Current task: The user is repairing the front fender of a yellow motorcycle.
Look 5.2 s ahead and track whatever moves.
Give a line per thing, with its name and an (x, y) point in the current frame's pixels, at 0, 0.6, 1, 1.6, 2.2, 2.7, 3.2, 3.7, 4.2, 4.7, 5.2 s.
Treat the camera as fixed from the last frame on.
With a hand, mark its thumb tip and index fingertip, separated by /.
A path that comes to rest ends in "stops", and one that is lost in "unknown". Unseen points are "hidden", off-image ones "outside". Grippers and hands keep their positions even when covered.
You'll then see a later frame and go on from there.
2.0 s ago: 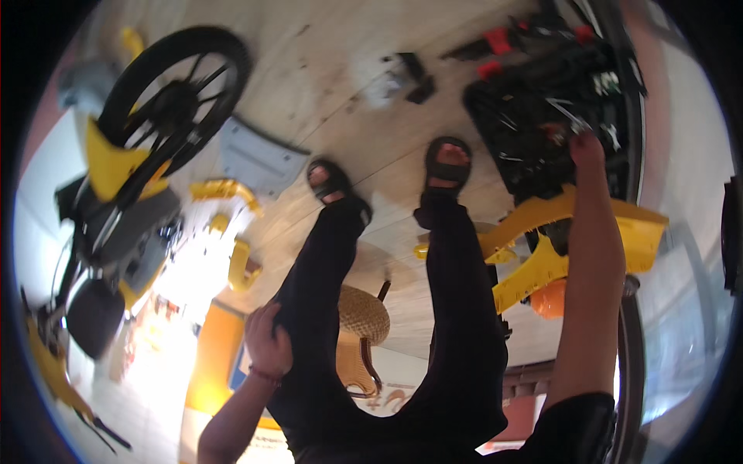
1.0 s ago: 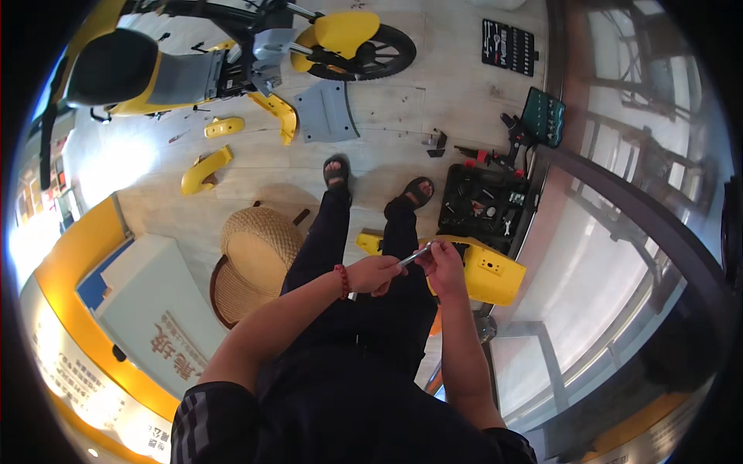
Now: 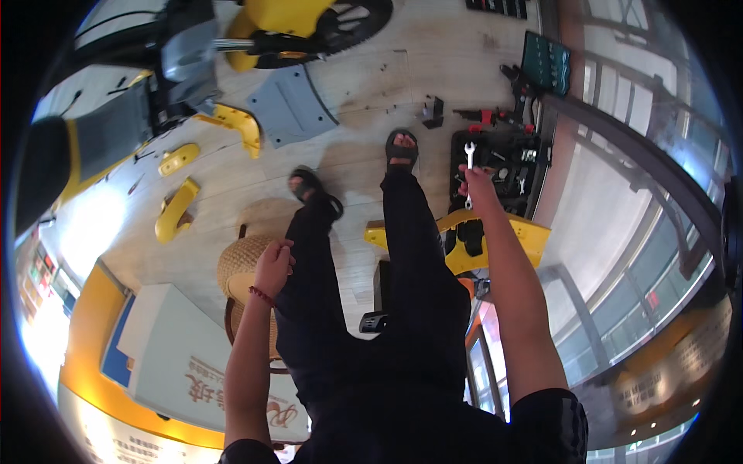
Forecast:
silver open-end wrench: (469, 174) (490, 183) (485, 167) hidden hidden hidden hidden hidden hidden hidden hidden
yellow front fender: (282, 16) (282, 16) (282, 16) (293, 24) (294, 18) (250, 60) (299, 20) stops
left hand: (286, 248)/(292, 245) (302, 194)/(306, 192) (316, 172)/(319, 170) (237, 74)/(246, 66) (227, 63)/(240, 62) (228, 63)/(235, 59) (233, 74)/(240, 73) (268, 61)/(277, 61) (271, 52)/(277, 57) (266, 57)/(262, 58) (268, 54)/(264, 54)
right hand: (466, 169)/(458, 168) (493, 175)/(492, 174) (493, 154)/(494, 151) outside outside outside (423, 39)/(428, 46) (385, 62)/(389, 64) (357, 64)/(359, 69) (353, 62)/(352, 65) (351, 61)/(348, 64)

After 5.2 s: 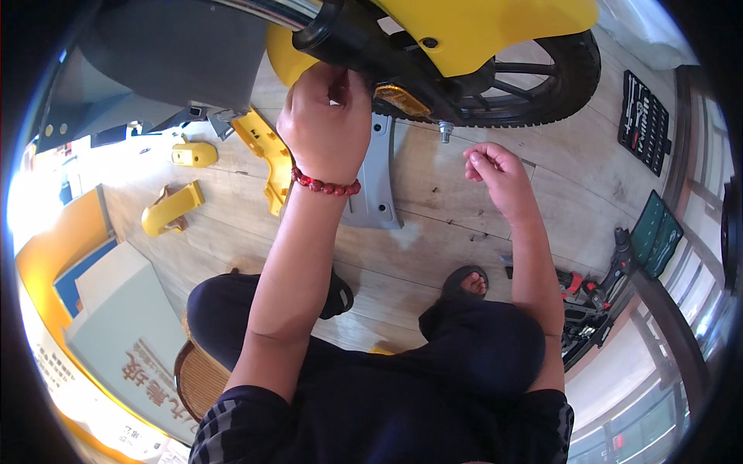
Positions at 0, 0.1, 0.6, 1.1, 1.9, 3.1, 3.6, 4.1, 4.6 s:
yellow front fender: (464, 29) (464, 29) (464, 29) (464, 29) outside outside outside (421, 12) (428, 15)
gray U-shaped plastic bracket: (221, 122) (221, 122) (221, 122) (221, 122) (221, 122) (221, 122) (221, 122) (211, 103) (213, 163)
left hand: (351, 75)/(343, 73) (354, 74)/(345, 74) (352, 71)/(344, 72) (360, 72)/(355, 78) (365, 73)/(355, 76) (377, 68)/(370, 73) (398, 98)/(393, 102) (226, 116)/(246, 126) (216, 180)/(220, 184)
right hand: (472, 154)/(465, 156) (472, 155)/(465, 156) (480, 159)/(470, 157) (511, 91)/(503, 87) (446, 62)/(443, 51) (460, 53)/(467, 51) (464, 56)/(474, 52) (476, 51)/(485, 50) (483, 52)/(491, 51)

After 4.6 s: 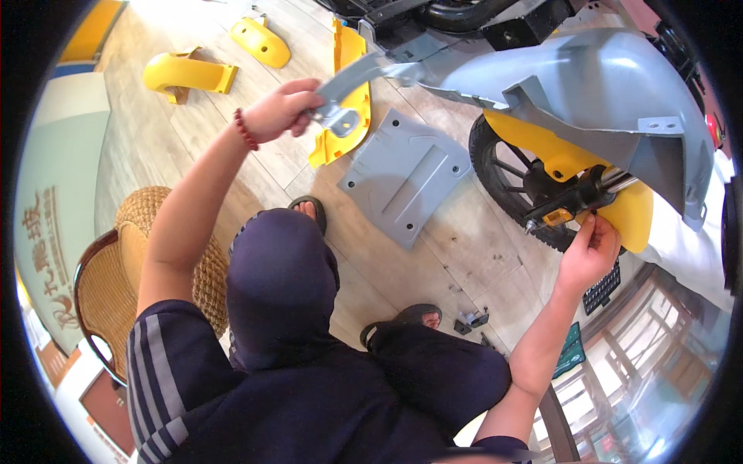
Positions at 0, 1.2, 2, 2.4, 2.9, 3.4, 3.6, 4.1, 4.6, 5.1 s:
yellow front fender: (586, 174) (595, 177) (586, 175) (578, 175) (579, 176) (583, 167) (583, 166) (584, 160) (586, 156) (587, 154)
gray U-shaped plastic bracket: (352, 88) (291, 101) stops
left hand: (319, 98)/(317, 105) (474, 172)/(468, 178) (542, 162)/(534, 166) (545, 164)/(531, 158) (542, 160)/(528, 155) (545, 169)/(551, 167) (544, 171)/(551, 164) (549, 172)/(549, 160) (543, 169)/(542, 163) (536, 166)/(535, 160)
right hand: (591, 217)/(593, 219) (588, 215)/(590, 218) (588, 211)/(582, 204) (586, 208)/(580, 200) (582, 210)/(576, 204) (580, 209)/(577, 202) (585, 212)/(581, 205) (584, 216)/(582, 209) (573, 211)/(575, 203) (576, 211)/(575, 203)

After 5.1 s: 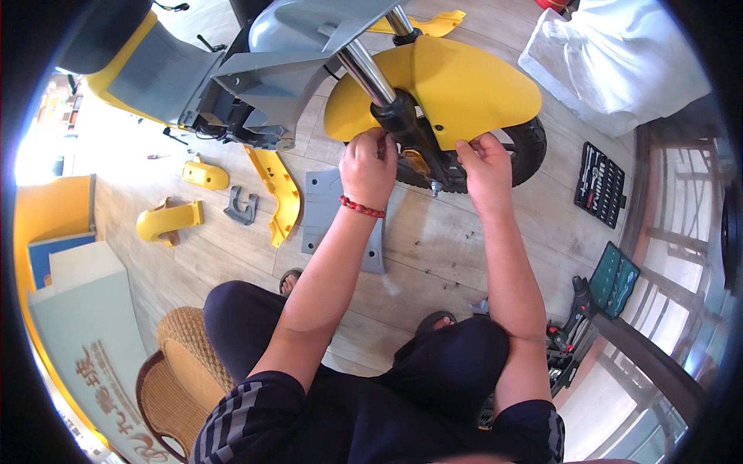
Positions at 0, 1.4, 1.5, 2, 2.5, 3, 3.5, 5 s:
yellow front fender: (443, 88) (448, 96) (447, 97) (444, 102) (441, 97) (440, 95) (442, 95) (444, 105)
left hand: (388, 138)/(382, 135) (388, 131)/(380, 133) (388, 131)/(380, 132) (388, 128)/(383, 134) (390, 128)/(389, 137) (388, 128)/(398, 145) (394, 127)/(392, 143) (390, 130)/(388, 140)

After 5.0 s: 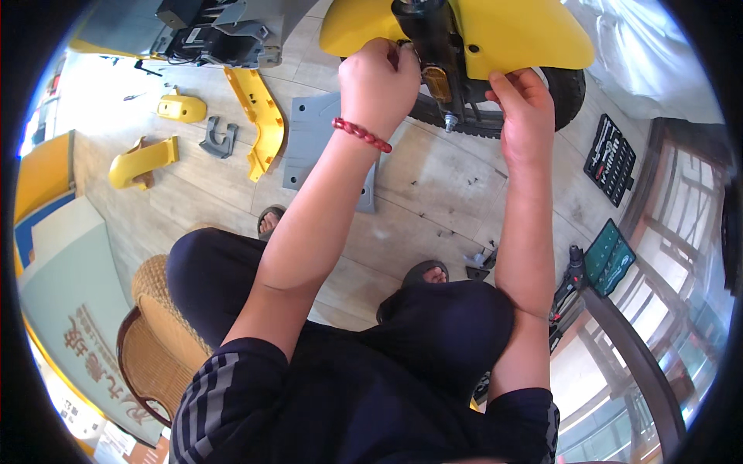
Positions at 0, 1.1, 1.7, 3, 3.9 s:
yellow front fender: (476, 31) (471, 18) (477, 15) stops
left hand: (406, 48)/(400, 60) (402, 51)/(412, 69) (404, 52)/(391, 62) stops

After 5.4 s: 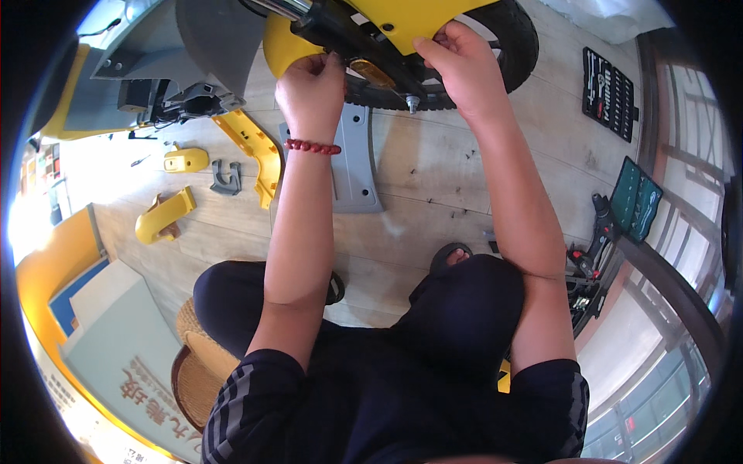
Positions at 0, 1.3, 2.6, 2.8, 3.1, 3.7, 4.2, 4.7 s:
yellow front fender: (395, 17) (398, 30) (396, 26) (394, 27) (394, 29) stops
left hand: (332, 56)/(337, 69) (324, 51)/(329, 61) (322, 53)/(328, 68) (326, 55)/(320, 62) (327, 52)/(324, 60) (331, 55)/(321, 57) (334, 54)/(325, 61) (331, 53)/(344, 71)

